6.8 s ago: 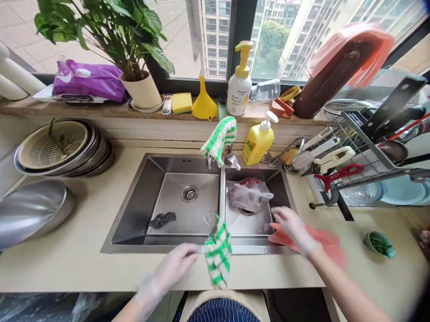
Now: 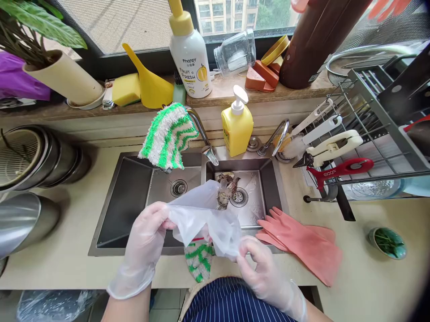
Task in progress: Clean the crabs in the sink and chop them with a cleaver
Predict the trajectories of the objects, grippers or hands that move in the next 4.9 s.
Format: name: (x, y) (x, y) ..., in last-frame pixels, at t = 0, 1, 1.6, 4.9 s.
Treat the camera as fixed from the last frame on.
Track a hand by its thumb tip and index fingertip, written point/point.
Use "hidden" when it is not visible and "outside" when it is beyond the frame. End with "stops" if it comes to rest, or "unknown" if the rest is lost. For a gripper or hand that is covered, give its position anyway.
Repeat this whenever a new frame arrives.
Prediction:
translucent plastic bag with red print: (205, 219) (230, 207) (213, 199) outside
stainless steel bowl: (21, 225) (21, 225) (21, 225) (141, 224)
left hand: (174, 208)/(170, 219) (196, 198)/(198, 205) (175, 192)/(176, 198) (124, 239)/(132, 222)
right hand: (238, 250)/(242, 259) (273, 210)/(277, 217) (251, 180)/(256, 187) (152, 232)/(156, 237)

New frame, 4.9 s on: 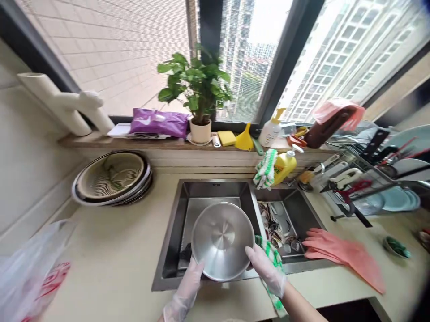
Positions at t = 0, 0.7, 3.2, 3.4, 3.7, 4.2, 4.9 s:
stainless steel bowl: (223, 241) (262, 212) (265, 212) (269, 211) (270, 211) (267, 206) (259, 211)
left hand: (205, 260)/(200, 246) (246, 232)/(237, 226) (249, 228)/(231, 218) (253, 225)/(235, 217) (254, 224)/(234, 212) (249, 219)/(231, 206) (238, 230)/(232, 229)

